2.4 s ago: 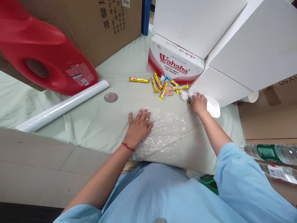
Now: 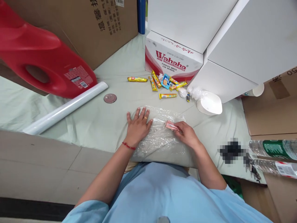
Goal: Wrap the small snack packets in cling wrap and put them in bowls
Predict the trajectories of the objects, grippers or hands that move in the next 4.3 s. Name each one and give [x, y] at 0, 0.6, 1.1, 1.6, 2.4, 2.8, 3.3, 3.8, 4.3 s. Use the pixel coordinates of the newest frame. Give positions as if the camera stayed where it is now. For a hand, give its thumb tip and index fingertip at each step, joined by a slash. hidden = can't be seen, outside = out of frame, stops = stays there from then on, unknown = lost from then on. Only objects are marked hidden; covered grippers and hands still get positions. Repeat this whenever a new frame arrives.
pink snack packet: [171, 126] [157, 129] [159, 129] [159, 128] [160, 130] stops
yellow and black snack packet: [188, 98] [188, 98] [188, 98] [188, 98] [188, 98] [190, 114] [162, 126] [156, 125] [157, 128]
left hand: [151, 120]/[150, 109] [151, 119]/[150, 110] [149, 119]/[149, 109] [142, 123]/[144, 114] stops
right hand: [176, 130]/[172, 126] [160, 135]/[157, 128] [163, 134]/[157, 129] [163, 134]/[157, 127] [186, 99]/[190, 97] [192, 114]/[192, 116] [171, 125]/[167, 125] [163, 128]/[158, 123] [164, 131]/[161, 125]

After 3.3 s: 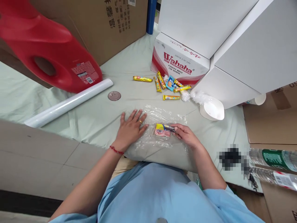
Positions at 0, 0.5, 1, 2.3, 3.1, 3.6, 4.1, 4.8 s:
clear cling wrap sheet: [159, 129] [159, 129] [159, 129] [162, 123] [166, 124] [168, 125] [168, 123] [164, 121]
yellow and black snack packet: [165, 128] [159, 127] [160, 130] [162, 129] [162, 129] [166, 129] [166, 130] [158, 129]
left hand: [147, 125]/[148, 114] [147, 125]/[147, 115] [146, 125]/[148, 115] [143, 117]/[140, 121] [151, 127]/[155, 122] [164, 135]/[169, 125] [164, 135]/[168, 125] [156, 130]/[157, 117]
right hand: [174, 127]/[169, 127] [165, 130]/[160, 124] [166, 133]/[163, 126] [180, 125]/[178, 121] [183, 121]/[182, 126] [197, 120]/[194, 124] [191, 137]/[191, 128] [165, 133]/[159, 126]

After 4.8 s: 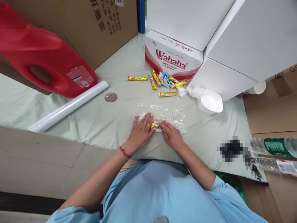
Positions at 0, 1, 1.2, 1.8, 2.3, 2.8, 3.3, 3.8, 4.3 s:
clear cling wrap sheet: [161, 118] [154, 117] [153, 117] [155, 124] [158, 125] [168, 124] [165, 125] [158, 123] [152, 124]
pink snack packet: [158, 129] [165, 128] [165, 128] hidden hidden hidden hidden hidden hidden
left hand: [154, 127]/[154, 114] [160, 134]/[164, 126] [160, 134]/[164, 125] [157, 135]/[163, 128] [137, 120]/[135, 119] [160, 125]/[162, 126] [163, 134]/[165, 123] [162, 136]/[164, 128] [150, 144]/[154, 142]
right hand: [163, 130]/[157, 123] [171, 113]/[166, 110] [160, 111]/[159, 103] [162, 127]/[157, 126] [164, 130]/[154, 130] [162, 133]/[155, 131] [176, 123]/[178, 121] [162, 119]/[162, 120] [147, 131]/[153, 121]

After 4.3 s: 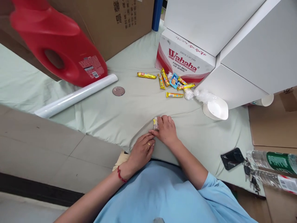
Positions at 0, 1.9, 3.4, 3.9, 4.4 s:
clear cling wrap sheet: [156, 123] [213, 107] stops
clear cling wrap sheet: hidden hidden [164, 129] [168, 136] [166, 136]
left hand: [153, 144]/[157, 142] [147, 137]/[151, 134] [163, 127]/[160, 126] [169, 138]/[165, 135] [163, 136]/[158, 139]
right hand: [151, 129]/[157, 121] [220, 101]/[220, 100] [170, 130]/[170, 130] [171, 133]/[172, 134] [172, 131]/[173, 132]

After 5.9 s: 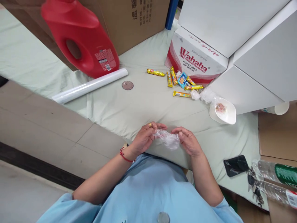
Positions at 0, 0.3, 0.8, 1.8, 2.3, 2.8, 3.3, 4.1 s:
clear cling wrap sheet: [168, 138] [165, 135] [169, 129] [167, 128] [165, 122] [165, 126] [170, 127] [177, 128]
left hand: [158, 131]/[155, 132] [156, 129]/[151, 132] [161, 135]/[161, 130] [162, 126]/[162, 130] [140, 112]/[140, 115] [153, 125]/[157, 125] [153, 138]/[158, 138] [167, 127]/[164, 128]
right hand: [179, 131]/[173, 132] [180, 129]/[176, 130] [175, 134]/[173, 131] [170, 132]/[170, 132] [188, 131]/[189, 133] [177, 125]/[178, 119] [192, 118]/[188, 122] [188, 128]/[186, 130]

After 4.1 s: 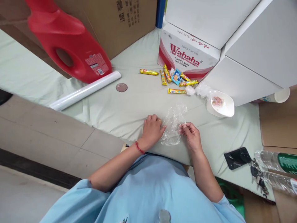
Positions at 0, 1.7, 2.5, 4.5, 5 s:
clear cling wrap sheet: [174, 125] [164, 116] [165, 117] [161, 122] [161, 122]
blue snack packet: [176, 77] [176, 77] [176, 77] [195, 95] [197, 102]
left hand: [164, 125]/[161, 126] [145, 98]/[143, 98] [143, 95]/[144, 95] [153, 115]/[158, 106] [153, 114]/[158, 106]
right hand: [183, 124]/[182, 126] [189, 101]/[187, 107] [186, 107]/[189, 111] [201, 91]/[202, 94] [171, 76]/[175, 78]

